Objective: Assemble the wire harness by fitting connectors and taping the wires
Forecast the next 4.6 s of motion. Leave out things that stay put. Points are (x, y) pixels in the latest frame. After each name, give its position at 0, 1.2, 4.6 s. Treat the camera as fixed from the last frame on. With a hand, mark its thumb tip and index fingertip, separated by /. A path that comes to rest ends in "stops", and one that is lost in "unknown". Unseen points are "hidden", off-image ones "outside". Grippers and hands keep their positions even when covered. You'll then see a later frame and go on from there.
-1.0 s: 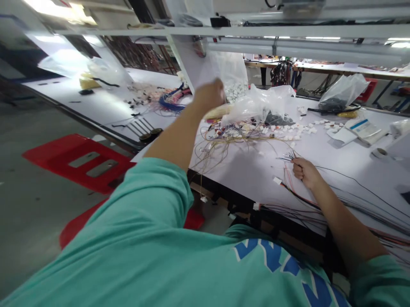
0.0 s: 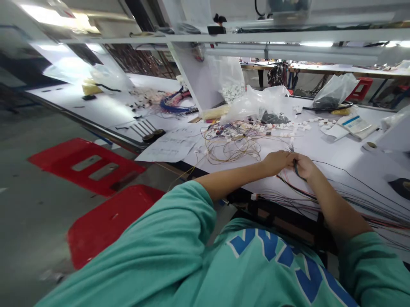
bundle of multicolored harness wires: (295, 165) (308, 160) (319, 171)
left hand: (286, 164)/(293, 160) (247, 142)/(244, 143) (256, 164)/(261, 165)
right hand: (286, 154)/(289, 156) (302, 140)/(309, 147) (315, 137)/(315, 141)

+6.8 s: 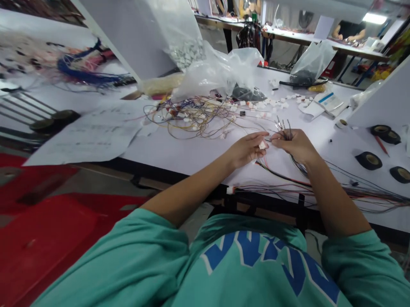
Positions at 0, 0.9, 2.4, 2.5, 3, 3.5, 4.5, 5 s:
bundle of multicolored harness wires: (290, 149) (285, 156) (281, 157) (280, 158) (278, 159) (284, 156) stops
white plastic connector housing: (262, 145) (260, 151) (261, 148) (262, 150) (258, 155) (260, 158) (261, 153) (260, 146)
left hand: (265, 138)/(268, 135) (265, 150)/(265, 146) (267, 149)/(266, 147) (268, 150)/(267, 147) (268, 150)/(262, 158) (267, 154)/(265, 158) (267, 153)/(268, 154) (265, 153)/(265, 143)
right hand: (271, 144)/(272, 143) (272, 156)/(276, 160) (270, 158)/(275, 161) (269, 157)/(274, 161) (267, 158)/(265, 163) (270, 155)/(271, 157) (276, 153)/(280, 159) (277, 154)/(284, 160)

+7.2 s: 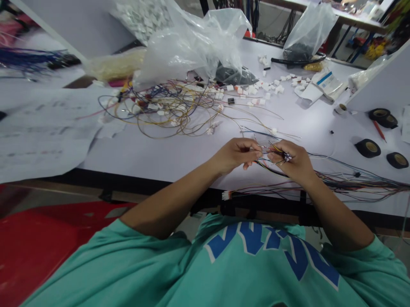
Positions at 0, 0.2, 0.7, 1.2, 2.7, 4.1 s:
left hand: (268, 156)/(261, 156) (268, 156)/(265, 153) (263, 153)/(265, 146) (266, 155)/(267, 148) (269, 155)/(264, 151) (268, 153)/(268, 152)
right hand: (268, 155)/(269, 159) (274, 151)/(276, 157) (278, 149)/(278, 155) (275, 151)/(279, 160) (268, 154)/(269, 158) (273, 153)/(277, 159)

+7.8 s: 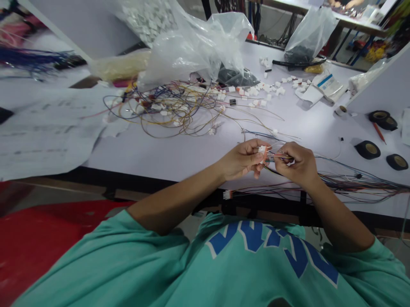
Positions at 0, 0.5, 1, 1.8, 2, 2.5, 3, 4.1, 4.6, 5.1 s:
white plastic connector housing: (262, 152) (262, 153) (256, 159) (261, 152) (261, 152) (261, 154) (260, 153) (253, 161) (259, 158) (260, 156)
left hand: (269, 159)/(270, 148) (271, 159)/(268, 150) (266, 149)/(263, 157) (268, 155)/(268, 147) (267, 155)/(268, 148) (269, 156)/(268, 150) (270, 155)/(266, 149) (270, 150)/(259, 158) (267, 152)/(268, 145) (267, 153)/(267, 149)
right hand: (277, 157)/(281, 165) (269, 160)/(270, 165) (275, 153)/(273, 159) (279, 154)/(283, 161) (278, 155)/(283, 163) (275, 157)/(276, 164) (268, 157)/(266, 161) (271, 156)/(272, 158) (277, 152)/(280, 160) (279, 154)/(281, 162)

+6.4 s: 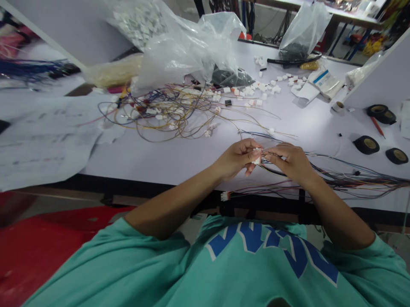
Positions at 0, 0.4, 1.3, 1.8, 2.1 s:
left hand: (265, 153)/(261, 152) (265, 156)/(262, 153) (264, 152)/(258, 155) (260, 152)/(264, 143) (260, 153)/(262, 144)
right hand: (263, 155)/(260, 161) (267, 157)/(264, 163) (267, 153)/(265, 156) (273, 152)/(272, 160) (272, 153)/(270, 163)

